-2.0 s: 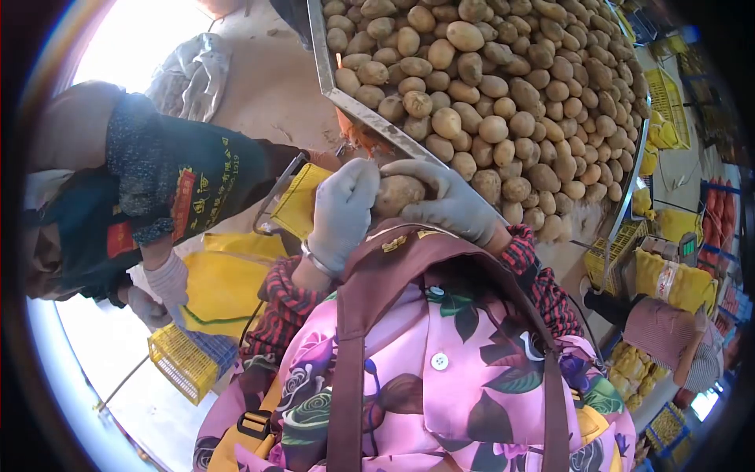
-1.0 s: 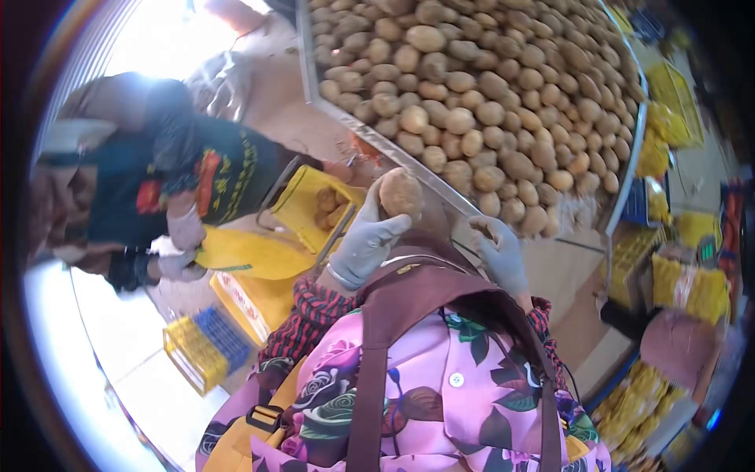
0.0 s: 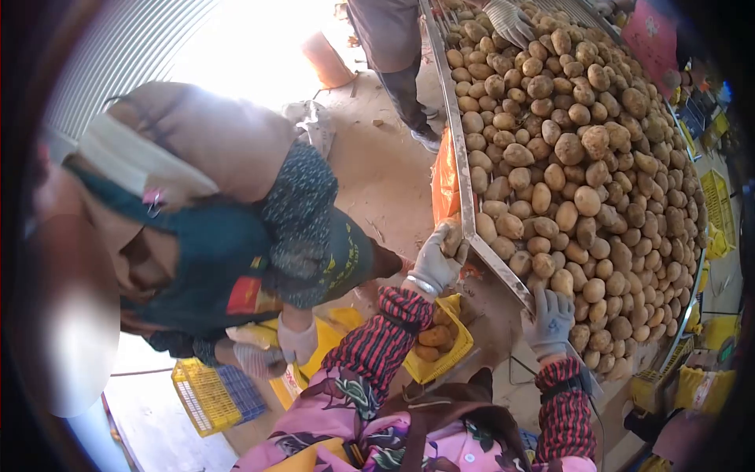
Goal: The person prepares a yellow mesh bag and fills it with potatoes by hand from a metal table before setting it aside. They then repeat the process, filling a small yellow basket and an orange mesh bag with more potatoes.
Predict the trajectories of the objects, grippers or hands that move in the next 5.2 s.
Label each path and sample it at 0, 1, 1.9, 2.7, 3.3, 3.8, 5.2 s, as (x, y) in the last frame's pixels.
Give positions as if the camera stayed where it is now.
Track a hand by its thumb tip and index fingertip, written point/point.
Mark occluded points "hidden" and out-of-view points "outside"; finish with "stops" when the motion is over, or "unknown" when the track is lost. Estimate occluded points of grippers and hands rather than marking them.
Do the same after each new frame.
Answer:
brown potato: (452, 241) (423, 269) hidden hidden hidden hidden hidden
yellow mesh bag: (436, 339) (436, 339) (432, 337) (434, 320) (426, 321) (399, 328) (475, 416)
left hand: (444, 226)/(452, 226) (407, 264)/(411, 259) (412, 347)/(406, 352) (397, 361)/(397, 357) (392, 364)/(391, 355) (389, 363)/(387, 359) (430, 424)/(432, 425)
right hand: (528, 312)/(539, 287) (527, 307)/(535, 284) (397, 405)/(401, 397) (362, 340)/(367, 333) (328, 326)/(327, 312) (406, 301)/(419, 289) (504, 406)/(501, 406)

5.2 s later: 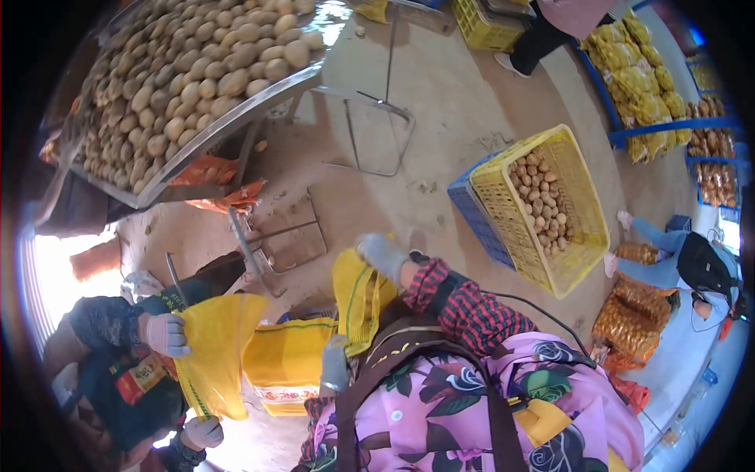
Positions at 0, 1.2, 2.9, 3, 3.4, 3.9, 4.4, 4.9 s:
yellow mesh bag: (360, 295) outside outside outside outside outside outside hidden
left hand: (345, 345)/(349, 344) outside (386, 50)/(384, 57) (364, 97)/(354, 107) (358, 84)/(361, 95) (323, 138)/(324, 145) (233, 309)/(227, 333) (231, 303)/(227, 324)
right hand: (359, 259)/(359, 261) outside outside (386, 5)/(385, 11) (364, 8)/(368, 11) (357, 18)/(346, 14) (252, 221)/(256, 218) (240, 230)/(246, 228)

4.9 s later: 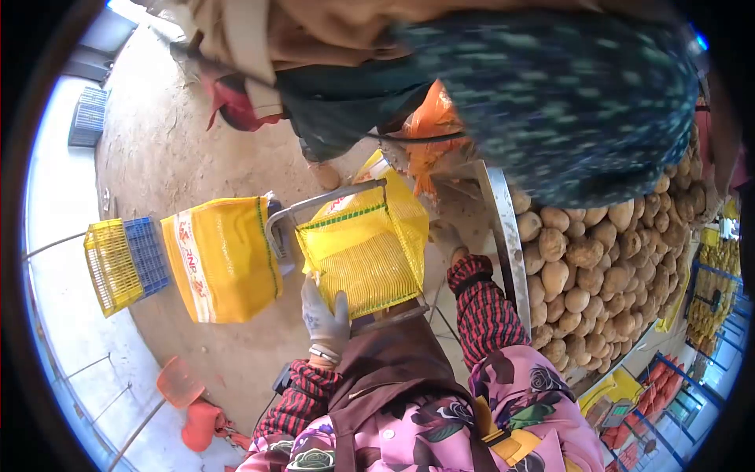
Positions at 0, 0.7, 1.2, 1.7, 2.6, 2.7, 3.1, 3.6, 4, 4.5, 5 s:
orange mesh bag: hidden hidden (415, 148) (422, 120) (407, 124) (408, 137) (451, 247) (435, 380) (463, 384) (442, 378) (434, 386)
left hand: (340, 295)/(310, 274) (336, 309)/(305, 282) (336, 301)/(310, 280) (339, 308)/(312, 280) (339, 306)/(310, 281) (338, 305)/(308, 281) (341, 302)/(311, 278) (383, 368)/(381, 345) (421, 360)/(446, 365) (434, 385)/(438, 377) (445, 404)/(445, 404)
right hand: (427, 229)/(427, 231) (402, 168)/(406, 163) (416, 142)/(419, 139) (435, 124)/(439, 123) (442, 190)/(439, 186) (456, 203)/(453, 194) (469, 343)/(473, 344) (484, 403)/(474, 398) (519, 448)/(513, 434) (434, 427)/(453, 410) (401, 437)/(414, 421)

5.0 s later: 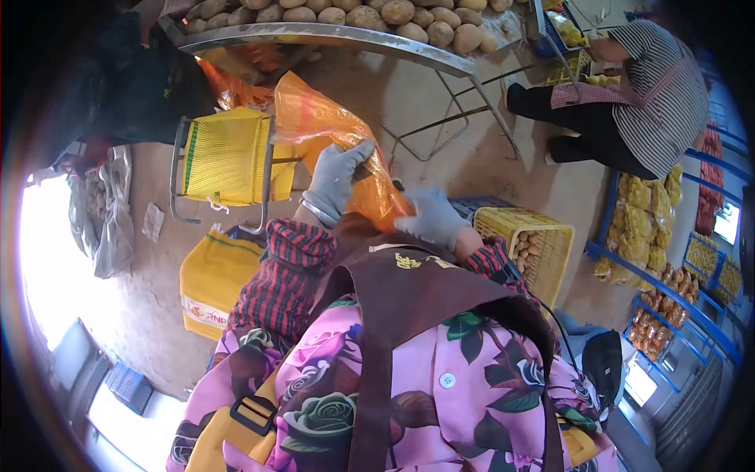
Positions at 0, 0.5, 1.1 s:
orange mesh bag: (336, 144) (328, 136) (371, 147)
left hand: (365, 143)/(372, 146) (367, 145)/(371, 149) (397, 195)/(400, 180)
right hand: (400, 223)/(396, 197) (376, 172)/(377, 165) (413, 178)/(408, 165)

